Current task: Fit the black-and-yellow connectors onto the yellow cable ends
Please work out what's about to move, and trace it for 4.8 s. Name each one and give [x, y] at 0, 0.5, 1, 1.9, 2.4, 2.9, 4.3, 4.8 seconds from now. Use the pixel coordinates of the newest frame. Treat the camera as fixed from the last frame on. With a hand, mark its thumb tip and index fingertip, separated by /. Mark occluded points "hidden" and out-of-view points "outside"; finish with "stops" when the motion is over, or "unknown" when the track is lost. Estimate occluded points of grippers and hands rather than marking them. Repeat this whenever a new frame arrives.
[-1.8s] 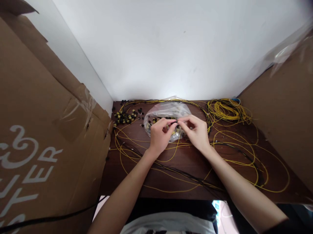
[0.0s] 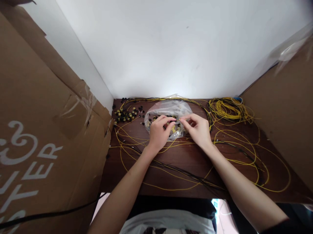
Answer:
small black connector: [176, 120] [175, 118] [171, 117] [172, 118] [175, 122] stops
thin yellow cable: [180, 119] [180, 117] [189, 114] [184, 115] [178, 122] stops
left hand: [174, 122]/[177, 121] [172, 120]/[175, 119] [168, 118]/[171, 116] [170, 120]/[173, 118] [174, 124]/[176, 122] stops
right hand: [182, 120]/[180, 121] [182, 120]/[181, 120] [207, 108]/[208, 104] [189, 116]/[188, 112] [178, 124]/[175, 122] [180, 123]/[177, 122] stops

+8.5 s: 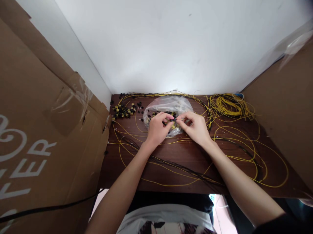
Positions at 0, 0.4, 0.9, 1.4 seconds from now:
right hand: [179, 120]/[177, 120] [179, 121]/[176, 120] [179, 121]/[176, 119] [182, 121]/[180, 114]

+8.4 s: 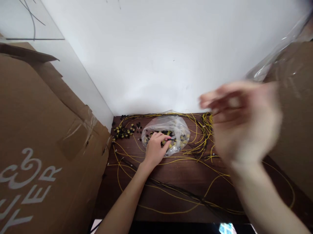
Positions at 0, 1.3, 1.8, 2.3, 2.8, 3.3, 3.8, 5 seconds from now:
thin yellow cable: [182, 141] [172, 139] [173, 138] [172, 140] [172, 140] [172, 140] [174, 137] [174, 137]
left hand: [169, 141]/[172, 140] [168, 140]/[171, 138] [167, 140]/[169, 138] [168, 140]/[169, 138] [167, 141]/[169, 139] [167, 141]/[171, 139] [166, 137]/[168, 134] [165, 136]/[166, 136]
right hand: [220, 103]/[203, 97] [172, 140]/[170, 141] [176, 137]/[174, 139] [175, 140]/[174, 143] [174, 142]/[173, 145] [172, 142]/[172, 144] [175, 138]/[174, 141] [176, 138]/[175, 140]

